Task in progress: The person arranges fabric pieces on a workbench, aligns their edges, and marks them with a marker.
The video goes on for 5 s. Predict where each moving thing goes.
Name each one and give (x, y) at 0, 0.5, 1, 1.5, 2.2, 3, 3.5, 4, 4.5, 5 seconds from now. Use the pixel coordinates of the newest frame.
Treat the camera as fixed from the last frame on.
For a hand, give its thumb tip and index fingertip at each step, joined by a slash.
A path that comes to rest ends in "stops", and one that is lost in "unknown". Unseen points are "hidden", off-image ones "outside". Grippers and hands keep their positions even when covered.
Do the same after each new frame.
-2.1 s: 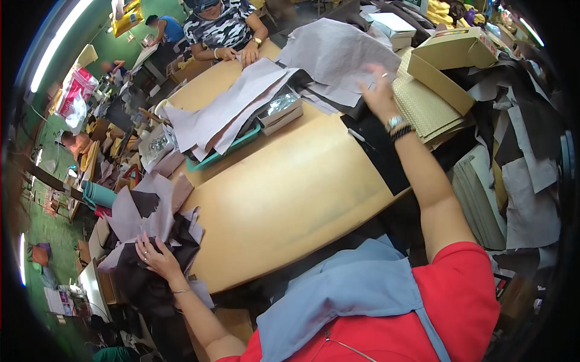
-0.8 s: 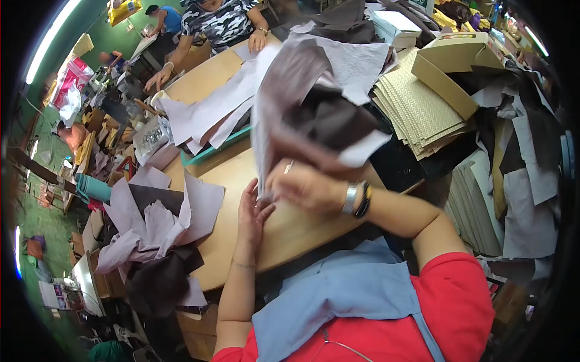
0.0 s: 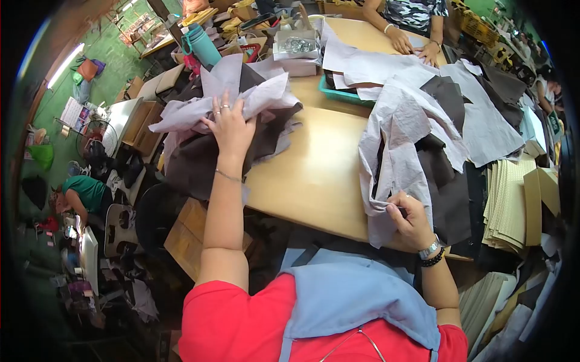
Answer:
lilac and dark brown sewn fabric piece: (417, 149) (445, 110) stops
bundle of lilac and dark fabric pieces: (231, 109) (350, 160) (390, 180) (409, 174) (411, 175) (420, 178) (411, 175) (411, 176) (410, 176) (409, 171)
left hand: (244, 114)/(242, 102) (394, 225)/(416, 194) (355, 157)/(345, 127) (382, 176)/(383, 165) (383, 168)/(376, 157) (384, 165)/(376, 151) (380, 160)/(376, 166) (391, 170)/(378, 156) (391, 177)/(385, 165) (385, 181)/(380, 172)
right hand: (388, 209)/(390, 208) (401, 185)/(407, 164) (440, 183)/(432, 178) (445, 180)/(444, 172) (464, 181)/(457, 178) (430, 197)/(434, 190) (443, 193)/(445, 188) (446, 201)/(445, 199) (446, 196)/(447, 190) unknown

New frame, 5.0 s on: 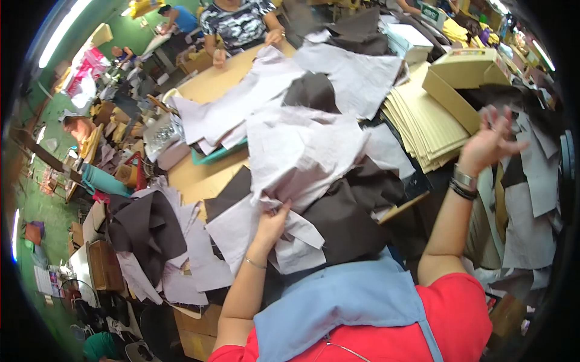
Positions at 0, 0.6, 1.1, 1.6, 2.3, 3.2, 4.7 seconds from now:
bundle of lilac and dark fabric pieces: (304, 176) (285, 187) (285, 179) (291, 179) (302, 181) (323, 187) (325, 176)
left hand: (288, 200)/(282, 195) (294, 203)/(280, 187) (294, 204)/(279, 185) (294, 203)/(282, 193) (333, 215)/(341, 198) (309, 190)/(305, 182) (275, 188)/(272, 189)
right hand: (502, 115)/(523, 140) (510, 128)/(515, 128) (500, 120)/(511, 129) (500, 119)/(514, 131) (332, 196)/(340, 148) (384, 160)/(368, 155) (470, 100)/(453, 110)

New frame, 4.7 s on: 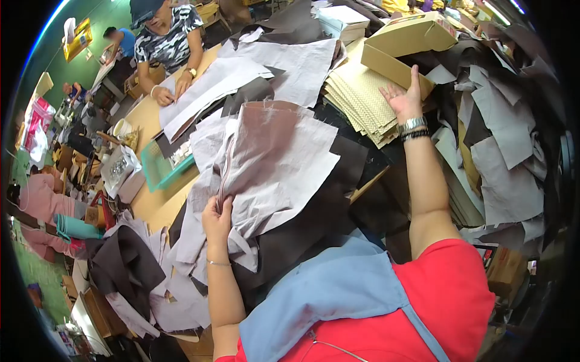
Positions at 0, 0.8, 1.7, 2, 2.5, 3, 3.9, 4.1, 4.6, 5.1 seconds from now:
lilac and dark brown sewn fabric piece: (245, 101) (245, 101) (245, 101) (245, 101) (274, 170) (267, 170) (235, 204) (233, 205) (231, 210) (210, 223)
bundle of lilac and dark fabric pieces: (272, 176) (266, 171) (211, 214) (185, 230) (366, 69) (344, 81) stops
open yellow cardboard box: (405, 47) (397, 31) (395, 42) (395, 42) hidden hidden hidden hidden hidden hidden
gray marker: hidden hidden hidden hidden hidden hidden (309, 148) (297, 125) (279, 160) (272, 146)
left hand: (229, 198)/(228, 200) (230, 200)/(228, 200) (231, 198)/(233, 190) (236, 210)/(217, 189) (259, 217)/(246, 196) (249, 206)/(223, 188) (192, 225)/(169, 209) (208, 221)/(180, 206) (192, 241)/(193, 221) (253, 175)/(251, 164)
right hand: (415, 66)/(399, 80) (412, 39)/(411, 44) (252, 200)/(254, 162) (234, 164)/(220, 131) (344, 42)/(342, 25) (277, 199)/(278, 184) (320, 142)/(316, 139) (303, 132)/(305, 122) (284, 164)/(281, 160) (269, 157)/(267, 152)

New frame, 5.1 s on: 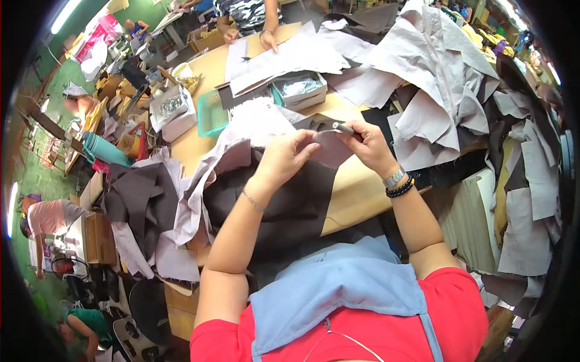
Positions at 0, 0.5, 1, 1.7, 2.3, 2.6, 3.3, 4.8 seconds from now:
lilac and dark brown sewn fabric piece: (258, 181) (262, 172) (283, 177) (303, 176) (302, 167) (297, 164) (225, 185) (281, 193)
gray marker: (343, 129) (358, 125) (364, 132) (384, 131) (409, 126) (384, 92) (317, 122) (382, 116)
left hand: (317, 149)/(316, 139) (298, 136)/(305, 133) (307, 130)/(322, 126) (293, 127)/(289, 123) (282, 119)/(275, 116) (278, 152)/(278, 146) (202, 140)/(193, 139) (272, 178)/(270, 170)
right hand: (339, 137)/(337, 132) (333, 133)/(334, 126) (327, 132)/(327, 126) (346, 135)/(351, 130) (370, 110)/(373, 87) (342, 78)/(340, 59) (293, 129)/(295, 126) (365, 109)/(364, 99)

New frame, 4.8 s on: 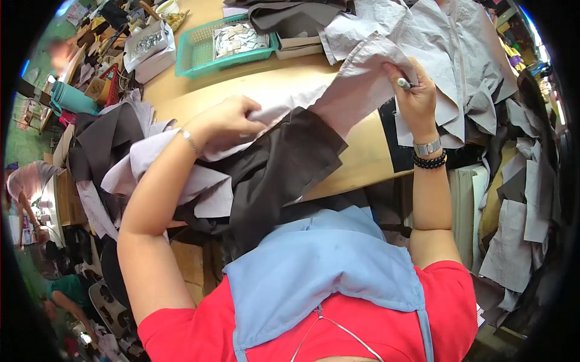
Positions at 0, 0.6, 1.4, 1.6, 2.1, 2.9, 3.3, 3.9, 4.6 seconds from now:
lilac and dark brown sewn fabric piece: (267, 149) (238, 155) (273, 154) (275, 156) (280, 161) (273, 172) (268, 174) (269, 178) (274, 171)
gray marker: (403, 83) (348, 77) (323, 147) (325, 148) (327, 150) (352, 102) (355, 105) (328, 113) (370, 102)
left hand: (257, 129)/(255, 119) (210, 128)/(215, 109) (282, 111)/(285, 110) (280, 113)/(272, 95) (301, 130)/(291, 123) (300, 138)/(300, 131) (296, 145)/(292, 140) (307, 154)/(300, 120) (312, 160)/(301, 108)
right hand: (386, 70)/(387, 59) (349, 70)/(352, 66) (322, 140)/(317, 130) (329, 138)/(319, 128) (340, 148)/(336, 140) (350, 104)/(339, 112) (349, 105)/(340, 110) (313, 127)/(310, 119) (353, 99)/(366, 95)

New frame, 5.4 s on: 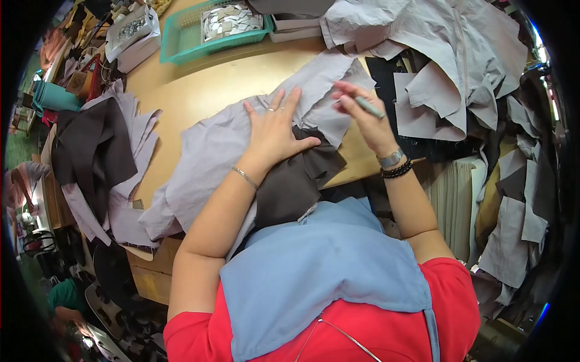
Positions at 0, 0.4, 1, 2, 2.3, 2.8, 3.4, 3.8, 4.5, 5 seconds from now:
lilac and dark brown sewn fabric piece: (267, 158) (266, 162) hidden (276, 140) (272, 140) (266, 146) (260, 152) stops
gray marker: (366, 106) (341, 108) (335, 107) (353, 102) (364, 102) (362, 77) (348, 82) (349, 84) (370, 66) (374, 67)
left hand: (315, 144)/(296, 90) (317, 147)/(305, 101) unknown
right hand: (346, 92)/(333, 88) (321, 116)/(319, 111) (316, 115)/(314, 111) (337, 101)/(346, 84) (350, 93)/(352, 80) (337, 80)/(337, 78) (329, 89)/(330, 87) (329, 90)/(331, 88) (349, 65)/(351, 66) (355, 62)/(354, 64)

